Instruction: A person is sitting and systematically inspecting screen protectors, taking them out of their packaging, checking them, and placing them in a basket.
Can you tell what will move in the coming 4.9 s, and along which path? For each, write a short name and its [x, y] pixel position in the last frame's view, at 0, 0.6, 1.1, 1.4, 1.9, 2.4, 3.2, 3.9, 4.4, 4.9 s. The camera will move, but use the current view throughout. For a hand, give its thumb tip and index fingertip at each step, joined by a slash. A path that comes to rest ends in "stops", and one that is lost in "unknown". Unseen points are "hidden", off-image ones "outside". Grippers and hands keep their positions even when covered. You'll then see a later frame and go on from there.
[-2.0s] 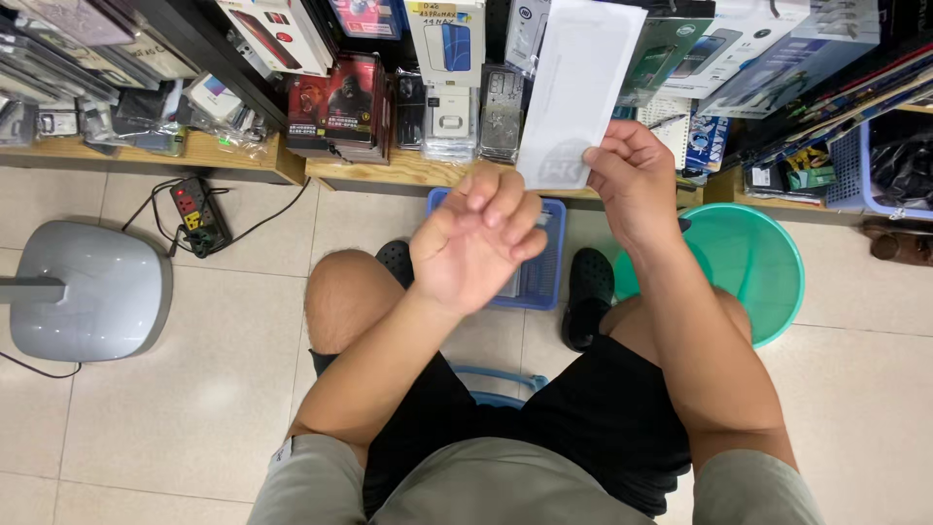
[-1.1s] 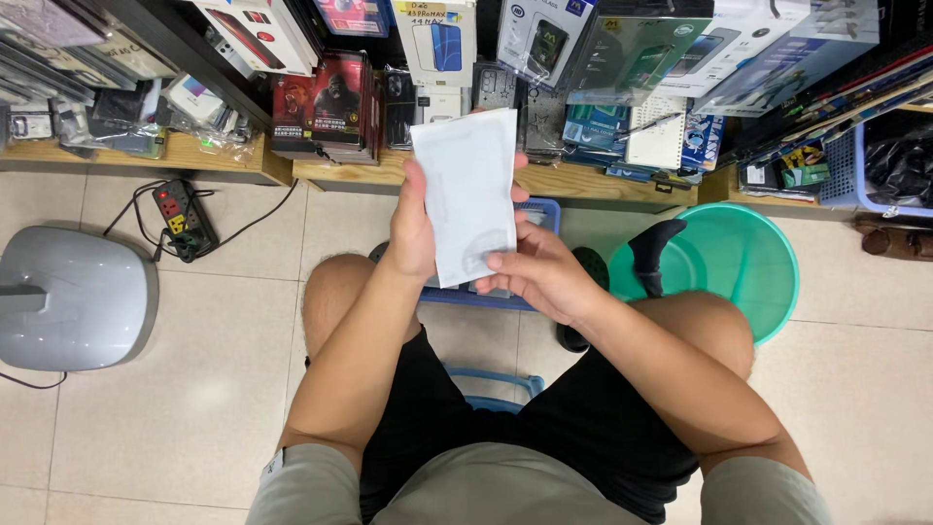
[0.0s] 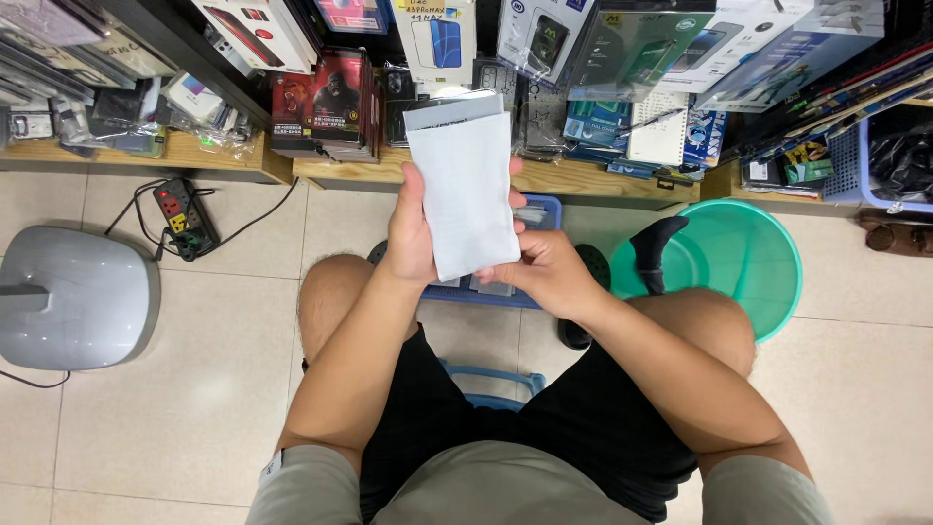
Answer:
white WEKOME packaging sleeve: [465, 193] [461, 189] [535, 287] [547, 312] [540, 305] [546, 287] [550, 298] [549, 305] [556, 312] [560, 301]
black screen protector with eagle print: [451, 94] [446, 87] [574, 196] [594, 226] [592, 226] [597, 207] [612, 190] [621, 193] [672, 171] [686, 159]
left hand: [407, 161]/[505, 152] [403, 160]/[509, 151] [489, 215]/[587, 261] [507, 237]/[604, 317] [512, 256]/[574, 277] [527, 236]/[594, 270] [525, 246]/[604, 270] [529, 252]/[601, 276] [541, 265]/[607, 293] [539, 262]/[605, 284]
right hand: [483, 272]/[482, 262] [491, 261]/[493, 260] [659, 208]/[583, 134] [661, 263]/[576, 167] [653, 219]/[565, 188] [606, 206]/[615, 212] [676, 158]/[582, 156] [686, 139]/[606, 157] [790, 97]/[696, 100] [806, 89]/[715, 84]

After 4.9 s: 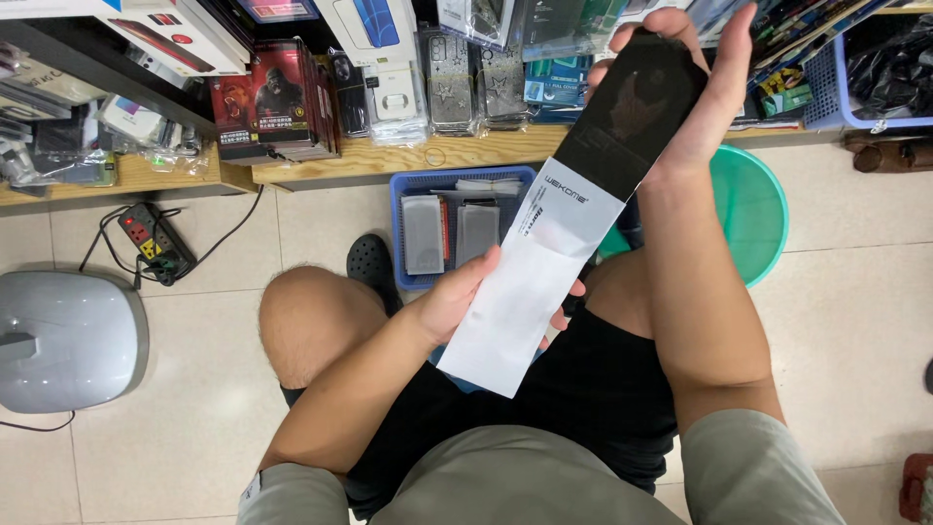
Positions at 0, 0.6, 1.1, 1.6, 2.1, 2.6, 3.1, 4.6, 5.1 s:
white WEKOME packaging sleeve: [525, 284] [522, 299] [507, 288] [486, 322] [466, 300] [432, 287] [451, 304] [399, 289] [424, 291]
black screen protector with eagle print: [633, 117] [594, 148] [586, 169] [500, 225] [472, 204] [412, 180] [462, 210] [378, 173] [404, 186]
left hand: [495, 248]/[572, 258] [516, 276]/[573, 256] [505, 232]/[567, 256] [452, 197]/[541, 201] [422, 189]/[510, 176] [357, 166]/[448, 150] [411, 195]/[494, 180] [323, 165]/[416, 134] [346, 176]/[439, 146]
right hand: [750, 19]/[652, 28] [694, 32]/[601, 62] [715, 40]/[621, 60] [572, 108]/[484, 140] [533, 212]/[488, 133] [475, 301]/[428, 239] [512, 242]/[497, 152] [443, 330]/[401, 278] [475, 295]/[435, 226]

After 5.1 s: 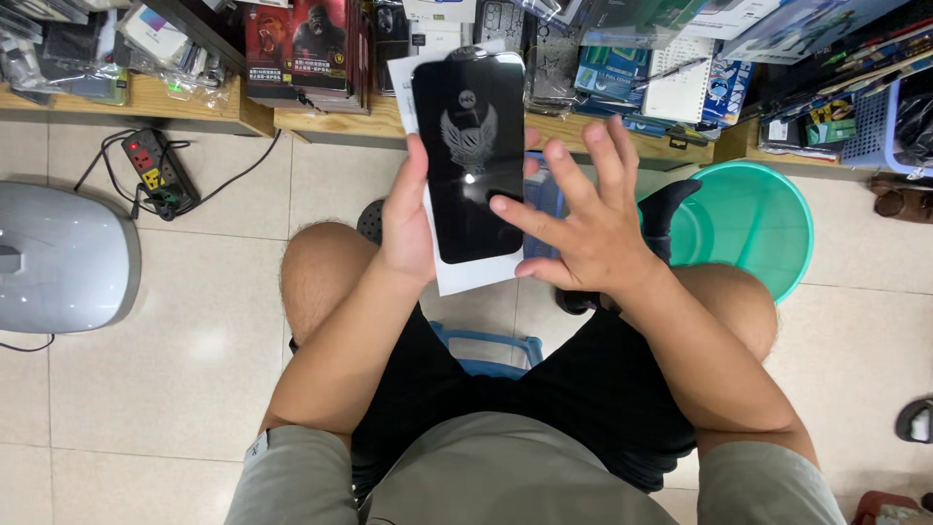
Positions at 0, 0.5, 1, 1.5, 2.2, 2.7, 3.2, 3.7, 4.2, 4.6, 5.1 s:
white WEKOME packaging sleeve: [471, 271] [498, 295] [499, 293] [489, 239] [448, 267] [480, 284] [498, 180] [518, 170] [488, 224] [419, 134] [416, 164]
black screen protector with eagle print: [471, 157] [532, 199] [538, 206] [528, 197] [463, 146] [500, 178] [535, 200] [580, 171] [566, 154] [525, 178] [510, 186]
left hand: [410, 136]/[512, 120] [489, 178]/[573, 182] [502, 189]/[546, 164] [495, 178]/[545, 151] [403, 127]/[510, 117] [444, 151]/[535, 153] [493, 180]/[571, 182] [525, 193]/[538, 140] [449, 152]/[503, 132] [403, 142]/[490, 108] [406, 187]/[442, 127]
right hand: [526, 284]/[497, 206] [585, 216]/[592, 118] [553, 225]/[558, 127] [522, 254]/[514, 160] [488, 318]/[453, 255] [541, 276]/[516, 194] [585, 210]/[613, 98] [614, 147]/[604, 81] [660, 195]/[684, 108] [576, 247]/[681, 111] [543, 218]/[604, 147]

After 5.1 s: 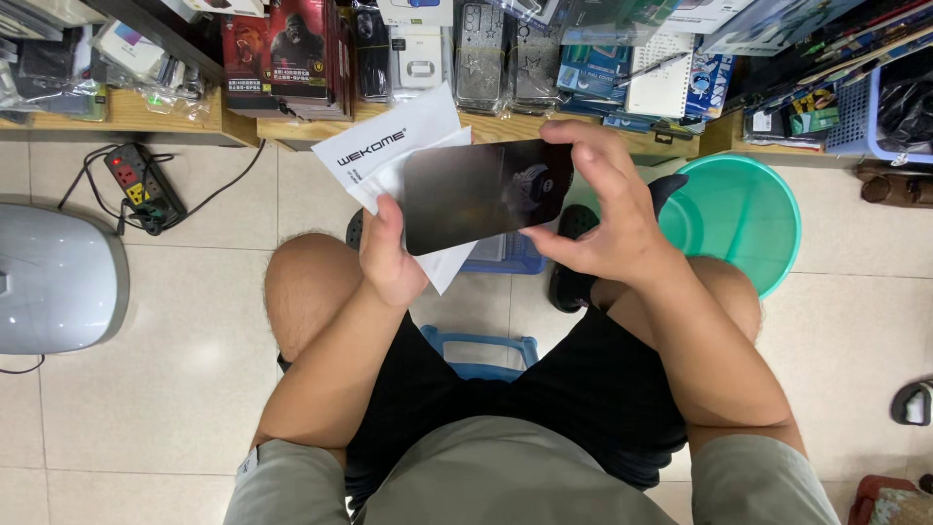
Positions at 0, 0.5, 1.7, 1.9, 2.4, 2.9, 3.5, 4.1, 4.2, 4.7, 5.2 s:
white WEKOME packaging sleeve: [394, 175] [410, 187] [415, 154] [428, 172] [445, 184] [456, 188] [460, 192] [463, 194] [463, 194] [463, 191] [511, 231]
black screen protector with eagle print: [488, 194] [489, 201] [523, 200] [534, 205] [612, 201] [631, 177] [603, 230] [621, 213] [627, 215] [580, 196] [544, 186]
left hand: [384, 199]/[419, 137] [388, 209]/[440, 138] [420, 144]/[435, 135] [431, 145]/[446, 138] [429, 155]/[446, 136] [437, 159]/[456, 146] [441, 163]/[466, 163] [443, 162]/[469, 160] [444, 164]/[469, 157] [448, 163]/[467, 145] [524, 210]/[535, 163]
right hand: [525, 224]/[578, 153] [523, 226]/[566, 136] [537, 251]/[631, 131] [543, 264]/[656, 135] [705, 139]/[620, 62] [690, 110]/[595, 87] [681, 209]/[571, 118] [701, 149]/[587, 117] [705, 138]/[599, 111] [641, 163]/[581, 83] [553, 148]/[572, 100]

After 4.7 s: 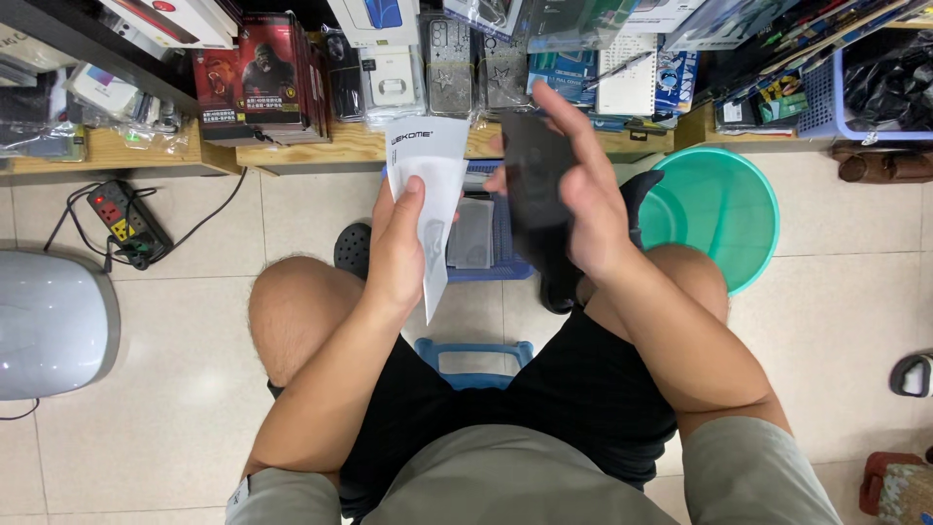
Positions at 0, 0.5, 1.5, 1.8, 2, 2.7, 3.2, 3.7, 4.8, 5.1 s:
white WEKOME packaging sleeve: [433, 204] [482, 240] [502, 311] [497, 303] [496, 307] [498, 252] [479, 262] [479, 263] [481, 281] [488, 291]
black screen protector with eagle print: [542, 201] [510, 194] [536, 220] [539, 213] [544, 214] [591, 201] [628, 188] [601, 218] [607, 190] [620, 185]
left hand: [415, 179]/[434, 159] [490, 220]/[500, 172] [485, 218]/[564, 235] [482, 218]/[534, 209] [483, 216]/[563, 236] [495, 214]/[497, 195] [485, 226]/[480, 225] [488, 235]/[478, 229] [507, 256]/[482, 262] [506, 257]/[495, 260]
right hand: [592, 167]/[535, 92] [514, 157]/[530, 108] [599, 94]/[522, 122] [596, 92]/[527, 122] [627, 90]/[539, 111] [688, 71]/[590, 95] [738, 63]/[640, 81] [635, 78]/[556, 126] [688, 62]/[596, 90] [710, 65]/[615, 84]

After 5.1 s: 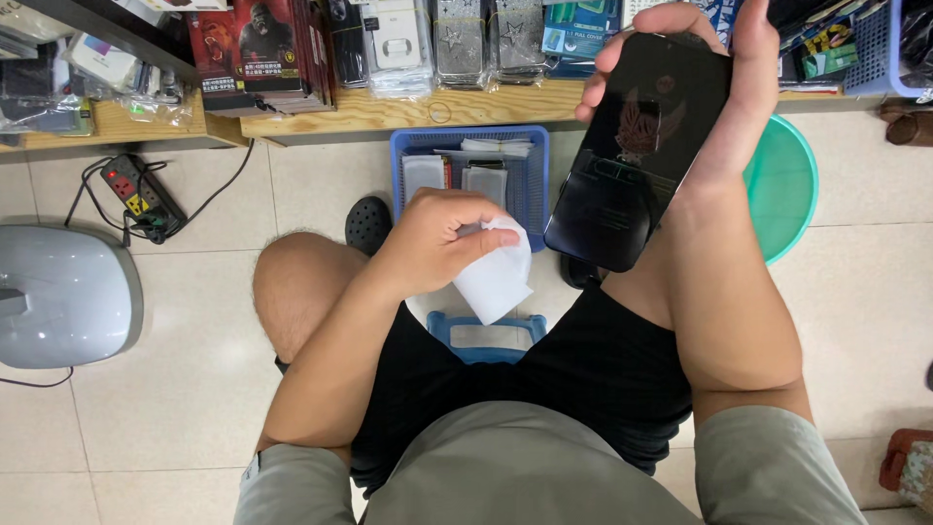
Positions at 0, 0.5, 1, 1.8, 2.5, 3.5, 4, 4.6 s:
white WEKOME packaging sleeve: [494, 268] [507, 301] [511, 295] [507, 285] [510, 271] [527, 278] [525, 268] [525, 260]
black screen protector with eagle print: [640, 152] [624, 165] [628, 158] [636, 157] [622, 147] [611, 142] [614, 134] [623, 127]
left hand: [514, 232]/[502, 235] [535, 274]/[527, 275] [539, 271]/[523, 264] [528, 256]/[523, 254] [530, 248]/[520, 234] [549, 250]/[523, 250] [544, 240]/[519, 240] [540, 234]/[526, 235]
right hand: [753, 4]/[637, 32] [744, 20]/[623, 52] [750, 19]/[632, 39] [740, 17]/[630, 38] [720, 14]/[624, 30] [739, 19]/[630, 29] [761, 15]/[655, 25] [803, 22]/[679, 26]

